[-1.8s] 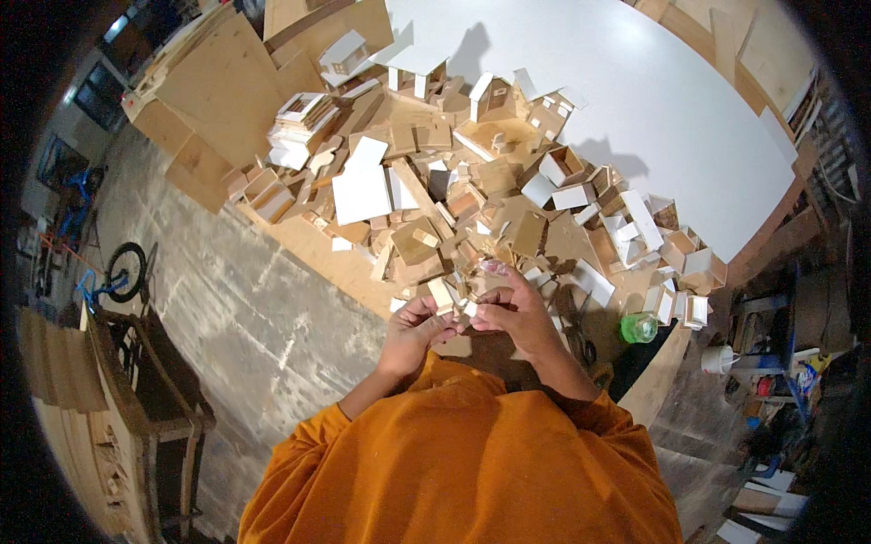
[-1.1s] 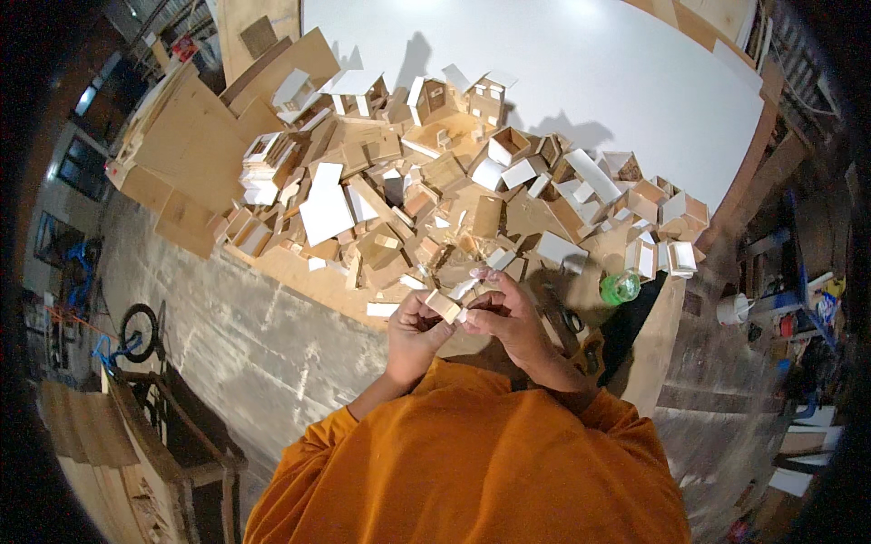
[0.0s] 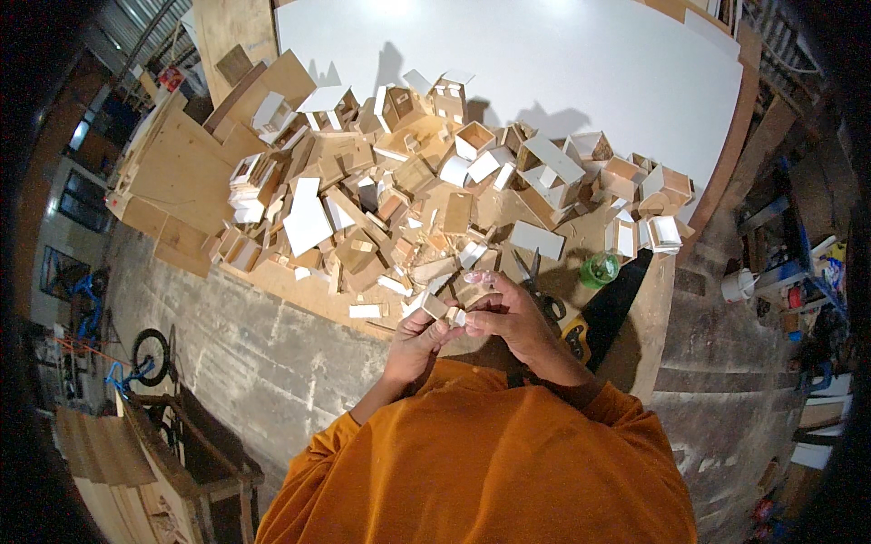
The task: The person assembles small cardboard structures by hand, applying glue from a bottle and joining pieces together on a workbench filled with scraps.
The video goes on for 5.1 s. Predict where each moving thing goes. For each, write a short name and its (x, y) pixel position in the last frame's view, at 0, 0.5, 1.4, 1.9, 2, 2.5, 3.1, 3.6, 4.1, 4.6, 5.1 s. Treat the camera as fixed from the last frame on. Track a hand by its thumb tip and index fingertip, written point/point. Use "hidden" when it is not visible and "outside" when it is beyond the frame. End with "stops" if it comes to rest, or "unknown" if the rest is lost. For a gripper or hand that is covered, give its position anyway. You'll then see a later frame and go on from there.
small cardboard model assembly: (437, 309) (439, 309) (437, 309) (427, 299) (419, 298) (397, 293) (381, 290) (383, 284) (386, 301) stops
tiny white cardboard piece: (460, 318) (461, 322) (466, 308) (468, 299) (472, 296) (458, 278) hidden hidden hidden hidden hidden
small tan cardboard strip: hidden hidden hidden hidden hidden hidden hidden (395, 282) (399, 298) stops
left hand: (440, 322)/(452, 303) (442, 326)/(455, 308) (446, 323)/(454, 303) (433, 311)/(440, 298) (423, 307)/(434, 299) (402, 301)/(414, 296) (383, 297)/(395, 288) (387, 294)/(399, 282) (396, 311)/(401, 291) stops
right hand: (472, 316)/(467, 282) (471, 317)/(468, 286) (476, 307)/(473, 281) (470, 307)/(477, 271) (476, 299)/(483, 269) (463, 285)/(467, 249) (432, 212)/(424, 183) (402, 275)/(399, 230) (402, 291)/(399, 247) (404, 294)/(400, 245) (408, 291)/(410, 255)

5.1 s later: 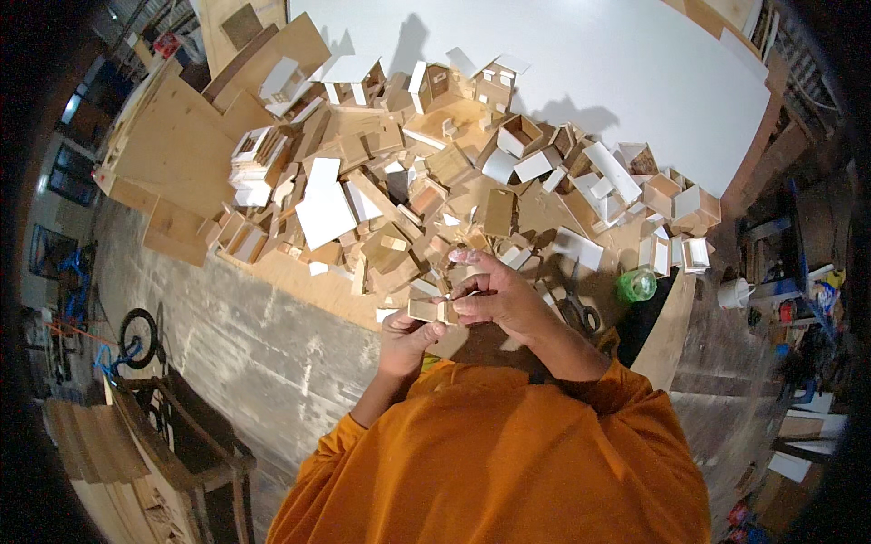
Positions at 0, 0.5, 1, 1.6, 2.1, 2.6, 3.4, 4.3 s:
small cardboard model assembly: (427, 311) (432, 314) (436, 309) (476, 325) (497, 327) (527, 327) (570, 310) (544, 306)
small tan cardboard strip: (450, 313) (455, 315) (472, 310) (497, 326) (516, 332) hidden hidden hidden
left hand: (441, 327)/(440, 304) (446, 329)/(443, 307) (436, 328)/(451, 308) (490, 333)/(488, 339) (509, 337)/(509, 337) (536, 331)/(535, 332) (577, 314)/(577, 313) (551, 306)/(548, 315)
right hand: (459, 305)/(455, 260) (466, 307)/(461, 263) (483, 306)/(485, 255) (505, 325)/(509, 273) (526, 332)/(529, 287) (620, 306)/(631, 285) (621, 301)/(624, 301) (613, 301)/(630, 279)

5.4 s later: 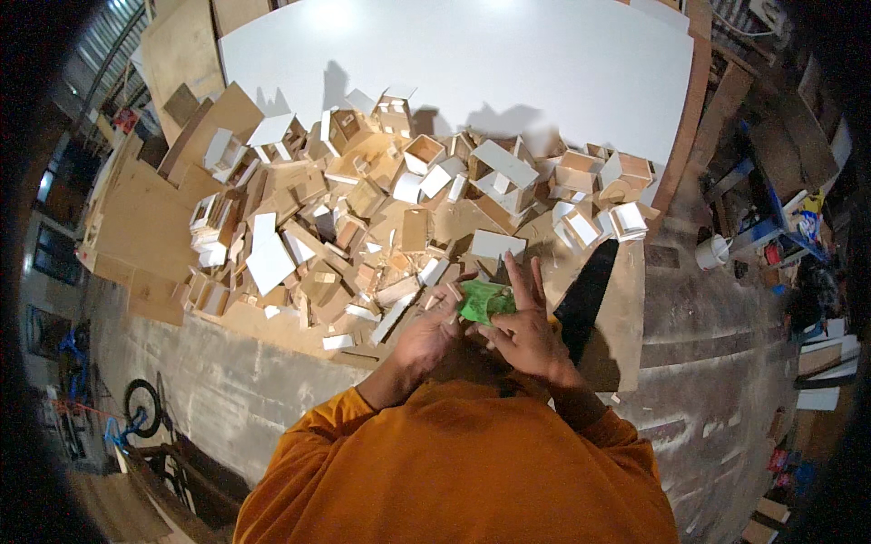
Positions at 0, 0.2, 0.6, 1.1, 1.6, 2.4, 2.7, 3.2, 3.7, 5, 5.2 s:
small cardboard model assembly: (450, 303) (453, 310) (451, 316) (448, 308) (453, 320) (450, 324) (450, 324) (451, 331) (447, 328) (444, 315) (443, 316)
green plastic glue bottle: (485, 302) (478, 306) (479, 309) (479, 303) (483, 318) (480, 311) (481, 309) (488, 322) (481, 320) (456, 305) (454, 306)
small tan cardboard strip: hidden hidden hidden hidden hidden hidden hidden (469, 307) (483, 306) (461, 320) (458, 322)
left hand: (452, 292)/(470, 281) (454, 302)/(466, 289) (462, 317)/(468, 309) (453, 296)/(468, 284) (457, 305)/(472, 290) (450, 301)/(460, 290) (451, 298)/(462, 290) (462, 311)/(478, 309) (438, 292)/(464, 310) (420, 294)/(452, 292) (423, 294)/(450, 293)
right hand: (486, 329)/(493, 321) (472, 338)/(477, 321) (468, 342)/(462, 306) (499, 335)/(495, 296) (500, 342)/(480, 296) (487, 340)/(470, 295) (488, 339)/(472, 302) (484, 320)/(485, 274) (489, 315)/(490, 270) (471, 329)/(465, 276) (466, 333)/(459, 277)

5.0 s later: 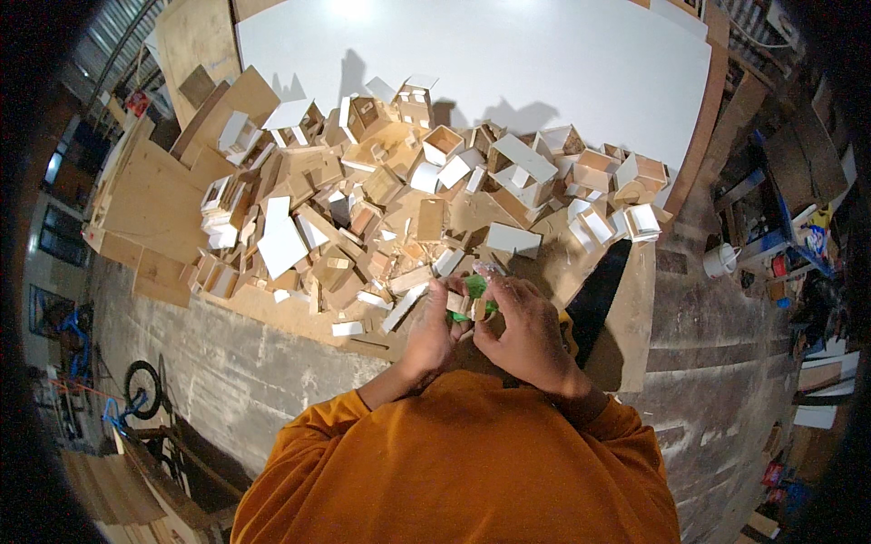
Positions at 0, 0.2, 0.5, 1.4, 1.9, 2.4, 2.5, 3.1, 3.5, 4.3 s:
small cardboard model assembly: (459, 305) (458, 306) (457, 308) (444, 305) (444, 309) (444, 311) (443, 308) (443, 308) (431, 310) (448, 319)
left hand: (437, 282)/(467, 282) (440, 283)/(465, 283) (448, 289)/(464, 277) (445, 293)/(464, 281) (453, 303)/(463, 296) (453, 305)/(464, 296) (453, 301)/(466, 289) (426, 287)/(460, 289) (423, 286)/(459, 279) (435, 286)/(466, 283)
right hand: (486, 320)/(484, 266) (481, 323)/(478, 266) (476, 324)/(475, 262) (477, 324)/(483, 272) (476, 328)/(483, 282) (476, 330)/(485, 285) (473, 328)/(482, 283) (465, 327)/(481, 260) (481, 313)/(500, 266) (475, 334)/(482, 283)

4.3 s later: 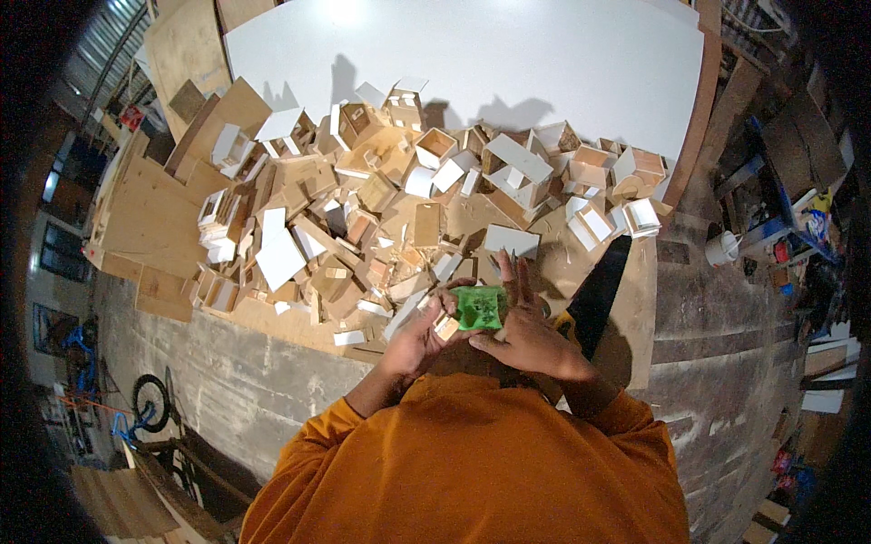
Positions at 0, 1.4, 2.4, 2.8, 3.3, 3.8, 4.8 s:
small cardboard model assembly: (446, 326) (458, 327) (426, 310) (411, 314) (424, 338) (424, 331) (360, 292)
green plastic glue bottle: (478, 307) (486, 315) (463, 299) (453, 297) (465, 311) (478, 310) (457, 282)
left hand: (432, 294)/(464, 289) (448, 295)/(473, 292) (412, 284)/(439, 290) (397, 286)/(420, 298) (431, 328)/(442, 328) (434, 330)/(450, 328) (339, 279)/(365, 262)
right hand: (475, 340)/(480, 288) (486, 347)/(507, 266) (488, 341)/(486, 301) (490, 328)/(481, 285) (458, 336)/(449, 333) (486, 345)/(474, 339) (370, 306)/(369, 262)

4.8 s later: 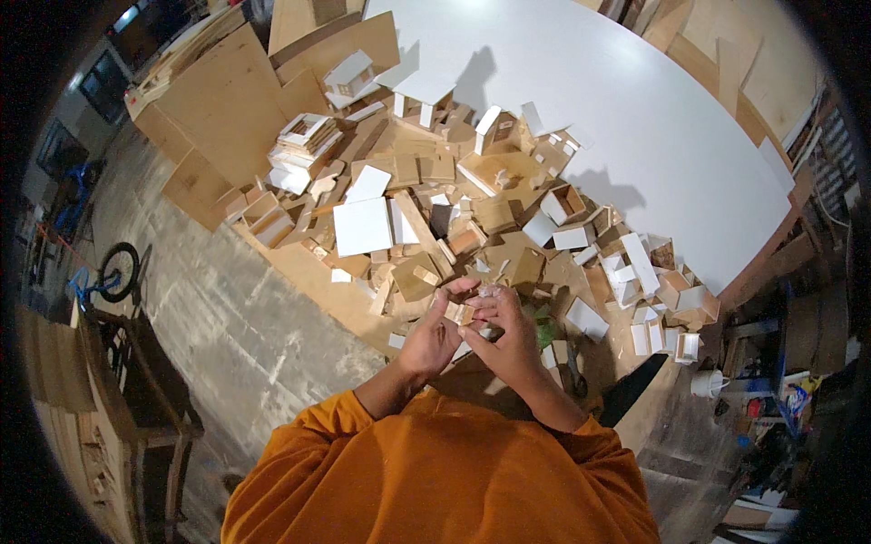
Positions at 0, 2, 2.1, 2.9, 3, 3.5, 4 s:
small cardboard model assembly: (459, 313) (417, 304) (415, 303) (392, 296) (393, 295) (386, 273) (401, 269)
small tan cardboard piece: hidden hidden hidden hidden hidden (437, 191) (412, 260)
left hand: (442, 289)/(475, 285) (408, 303)/(415, 296) (405, 303)/(413, 295) (382, 296)/(388, 288) (383, 293)/(388, 286) (376, 273)/(382, 267) (390, 268)/(394, 260)
right hand: (463, 331)/(484, 290) (483, 258)/(493, 218) (481, 240)/(492, 203) (460, 198)/(465, 160) (459, 199)/(464, 158) (444, 195)/(460, 148) (423, 271)/(396, 224)

